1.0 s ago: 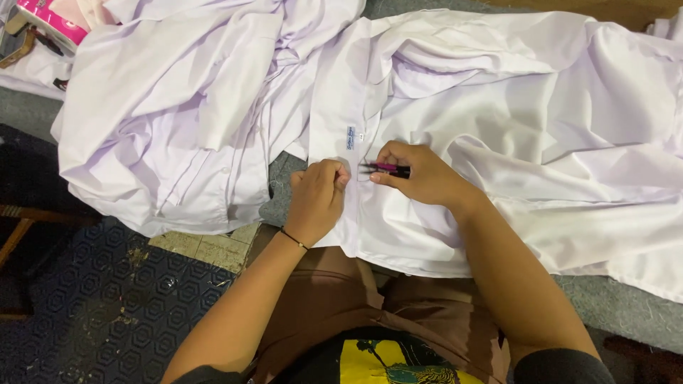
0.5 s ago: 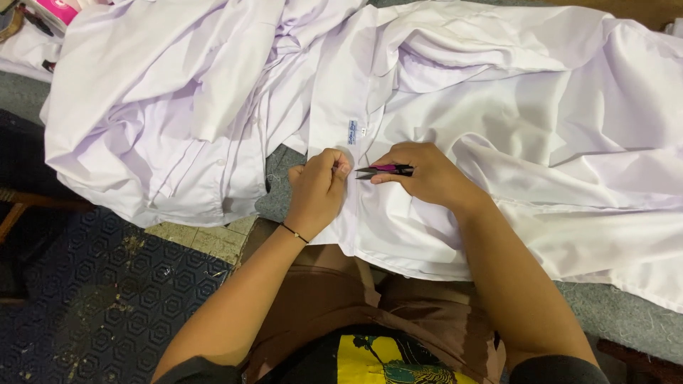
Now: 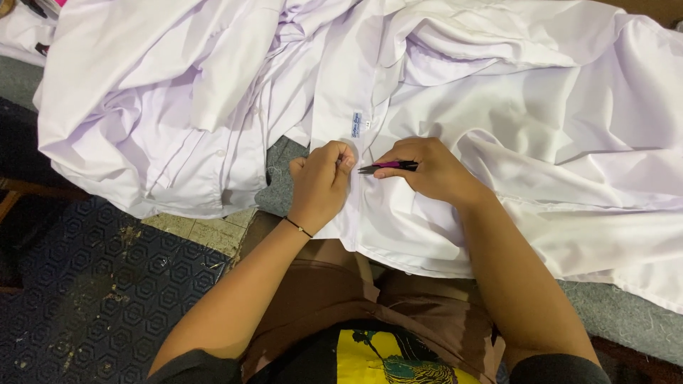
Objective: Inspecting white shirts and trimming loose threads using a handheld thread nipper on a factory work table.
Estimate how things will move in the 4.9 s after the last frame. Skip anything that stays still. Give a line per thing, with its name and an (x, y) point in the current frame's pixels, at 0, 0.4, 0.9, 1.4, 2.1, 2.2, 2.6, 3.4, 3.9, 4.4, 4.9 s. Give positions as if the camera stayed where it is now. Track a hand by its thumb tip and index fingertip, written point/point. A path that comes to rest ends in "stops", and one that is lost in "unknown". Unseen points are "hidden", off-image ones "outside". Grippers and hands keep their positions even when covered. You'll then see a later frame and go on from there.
left hand: (352, 157)/(351, 165) (345, 153)/(344, 160) (280, 162)/(277, 166) (357, 187)/(355, 180) (356, 174)/(355, 177) (354, 171)/(353, 174) (344, 160)/(347, 162) (359, 166)/(359, 168) (302, 159)/(297, 167) (362, 183)/(363, 182) (354, 166)/(353, 169)
right hand: (377, 175)/(375, 170) (378, 173)/(376, 165) (381, 163)/(379, 155) (382, 167)/(380, 158) (383, 176)/(382, 166) (384, 178)/(382, 167) (385, 181)/(385, 169) (387, 179)/(385, 169) (386, 177)/(385, 169) (394, 156)/(389, 159) (393, 154)/(388, 158)

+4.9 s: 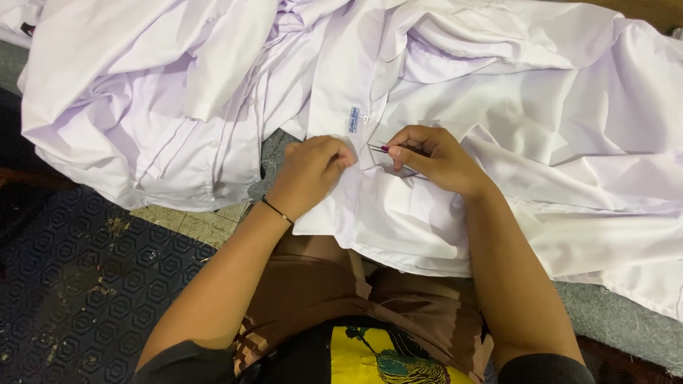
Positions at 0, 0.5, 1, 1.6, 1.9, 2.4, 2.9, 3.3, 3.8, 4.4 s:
pink and black thread nipper: (388, 150) (387, 150) (388, 145) (391, 139) (392, 137) (393, 136) (397, 132) (427, 123) (495, 180) (532, 203)
white shirt with blue collar label: (498, 138) (498, 138) (498, 138) (498, 138) (498, 138) (498, 138) (498, 138) (498, 138) (517, 147) (519, 155)
left hand: (352, 161)/(350, 163) (361, 173)/(358, 174) (336, 151)/(335, 153) (355, 164)/(351, 161) (346, 156)/(345, 156) (342, 154)/(342, 152) (356, 164)/(353, 162) (359, 156)/(358, 150) (377, 233)/(373, 229) (380, 215)/(353, 224)
right hand: (391, 150)/(386, 154) (390, 152)/(385, 155) (393, 144)/(388, 154) (398, 133)/(390, 153) (399, 131)/(391, 149) (401, 131)/(391, 147) (407, 122)/(397, 144) (440, 104)/(410, 122) (473, 196)/(479, 180) (507, 214)/(518, 206)

